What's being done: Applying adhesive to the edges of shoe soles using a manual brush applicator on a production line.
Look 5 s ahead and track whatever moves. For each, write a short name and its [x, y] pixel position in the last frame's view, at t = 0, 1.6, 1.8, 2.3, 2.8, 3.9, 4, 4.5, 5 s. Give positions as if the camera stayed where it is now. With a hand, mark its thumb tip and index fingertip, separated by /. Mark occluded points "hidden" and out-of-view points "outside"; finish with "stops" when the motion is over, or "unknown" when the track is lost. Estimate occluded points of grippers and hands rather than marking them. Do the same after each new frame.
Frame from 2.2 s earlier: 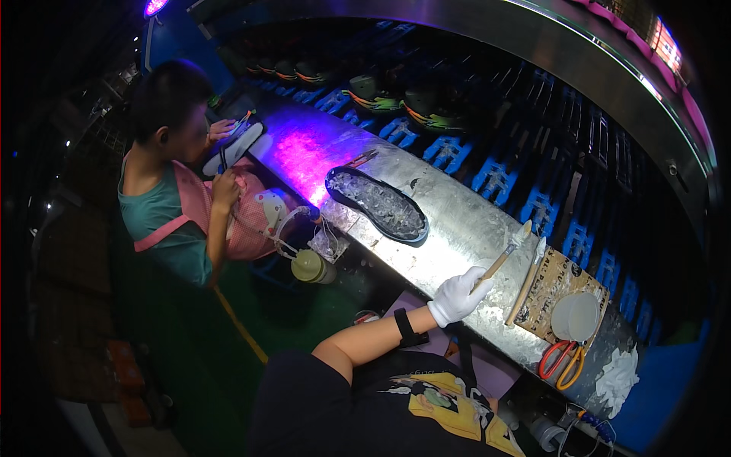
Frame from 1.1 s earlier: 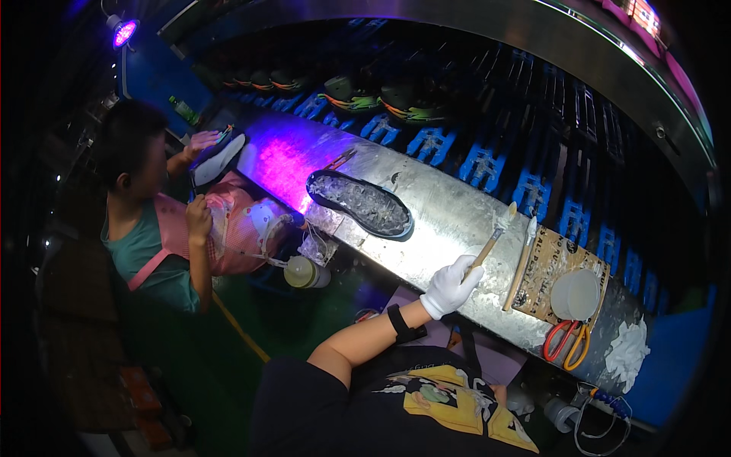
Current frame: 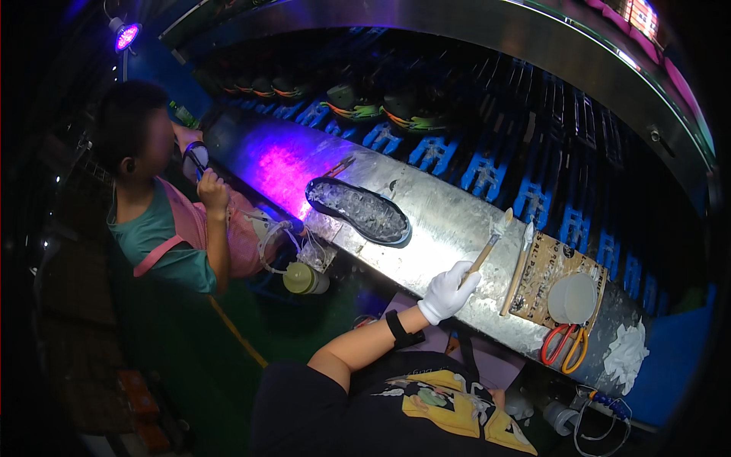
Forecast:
wooden-handled glue brush: [487, 249] [578, 361] [571, 361] [566, 346] [576, 361] [609, 332] [614, 335] [619, 346] [599, 347]
black sole with orange and green trim: hidden outside outside outside outside [464, 249] [468, 242] [554, 188] [556, 195]
left hand: [474, 277]/[472, 269] outside outside [332, 10]/[300, 10] outside [442, 216]/[479, 218] [444, 208]/[474, 203] [528, 248]/[545, 206] [542, 286]/[563, 236]
right hand: [479, 391]/[478, 398] [571, 343]/[578, 342] [567, 344]/[573, 342] [559, 330]/[565, 326] [572, 343]/[577, 338] [595, 320]/[596, 320] [600, 321]/[601, 320] [592, 343]/[596, 332] [573, 336]/[576, 327]

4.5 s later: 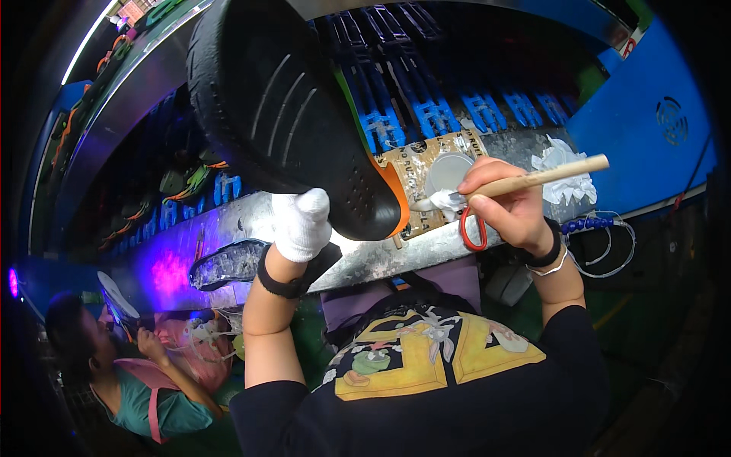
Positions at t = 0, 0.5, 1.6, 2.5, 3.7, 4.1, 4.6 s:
wooden-handled glue brush: [508, 185] [488, 202] [514, 172] [514, 183] [471, 206] [470, 207] [474, 198]
black sole with orange and green trim: [299, 126] [301, 130] [339, 150] [338, 153] [341, 148] [353, 153] [376, 160]
left hand: [299, 199]/[311, 143] [346, 212]/[343, 151] [325, 150]/[336, 130] [321, 150]/[335, 131] [339, 153]/[322, 114] [345, 142]/[345, 120] [366, 142]/[372, 133]
right hand: [473, 206]/[466, 194] [450, 214]/[443, 206] [488, 178]/[481, 168] [482, 193]/[480, 183] [437, 229]/[436, 222] [433, 227]/[431, 222] [432, 206]/[431, 204]

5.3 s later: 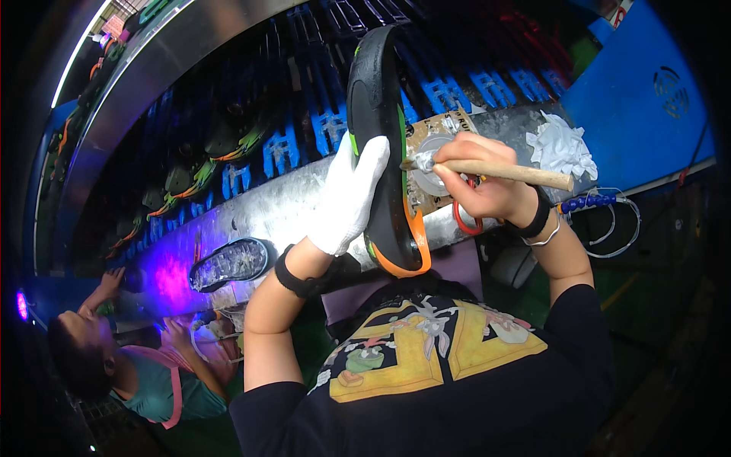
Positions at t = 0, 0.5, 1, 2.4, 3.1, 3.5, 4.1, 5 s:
wooden-handled glue brush: [485, 169] [487, 143] [468, 243] [619, 237] [598, 203] [587, 186] [588, 195] [508, 147]
black sole with orange and green trim: hidden hidden hidden hidden outside outside outside [297, 243]
left hand: [378, 139]/[384, 128] [393, 144]/[393, 126] [381, 124]/[379, 111] unknown
right hand: [440, 171]/[439, 169] [443, 128]/[445, 123] [436, 229]/[438, 223] [611, 230]/[612, 223] [583, 195]/[584, 188] [572, 181]/[572, 174] [564, 187]/[565, 178] [482, 155]/[482, 152]

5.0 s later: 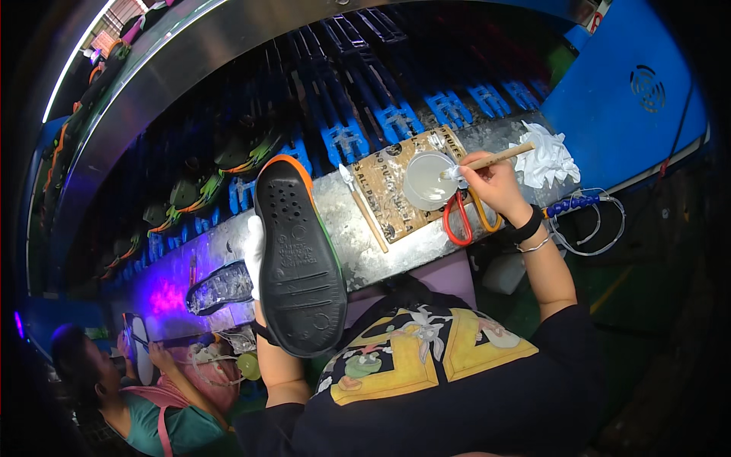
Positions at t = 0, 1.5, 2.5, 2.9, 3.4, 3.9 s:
wooden-handled glue brush: [487, 161] [466, 161] [462, 206] [477, 257] [552, 200] [550, 216]
black sole with orange and green trim: [297, 257] [374, 270] [370, 242] [359, 236] [160, 98] outside
left hand: [258, 221]/[302, 208] [332, 209]/[356, 207] [336, 188]/[348, 168] [321, 177]/[330, 151] [119, 151]/[108, 88] outside
right hand: [463, 170]/[463, 167] [428, 179]/[425, 170] [414, 217]/[412, 212] [427, 267]/[425, 267] [530, 203]/[530, 190] [531, 215]/[531, 206]

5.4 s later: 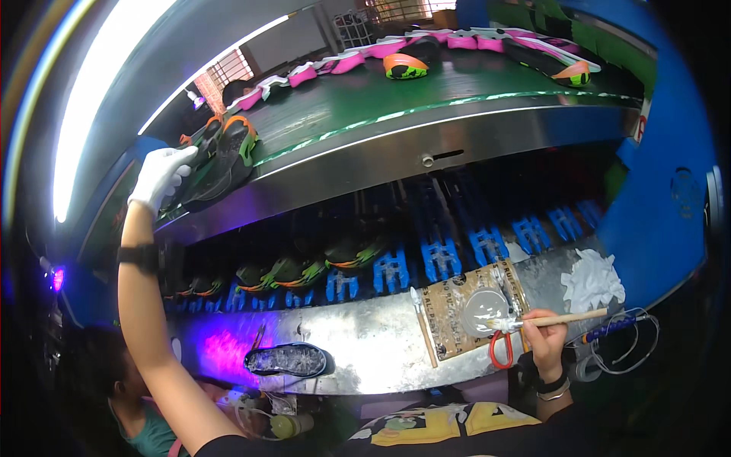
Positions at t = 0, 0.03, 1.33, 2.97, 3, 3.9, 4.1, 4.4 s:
wooden-handled glue brush: [545, 321] [544, 321] [534, 294] [511, 301] [511, 303] [502, 329] [505, 347] [502, 370]
black sole with orange and green trim: [196, 158] [196, 159] [362, 361] [413, 391] [416, 390] [429, 371] [423, 361] [416, 356]
left hand: [203, 159]/[197, 176] [199, 149]/[191, 173] [339, 342]/[375, 318] [396, 338]/[414, 334] [397, 338]/[415, 334] [418, 329]/[426, 312] [415, 325]/[419, 301] [413, 319]/[407, 286]
right hand: [526, 327]/[527, 320] [525, 328]/[526, 321] [513, 299]/[514, 297] [479, 309]/[480, 305] [480, 311]/[480, 306] [466, 333]/[466, 329] [468, 354]/[467, 352] [466, 379]/[464, 377]

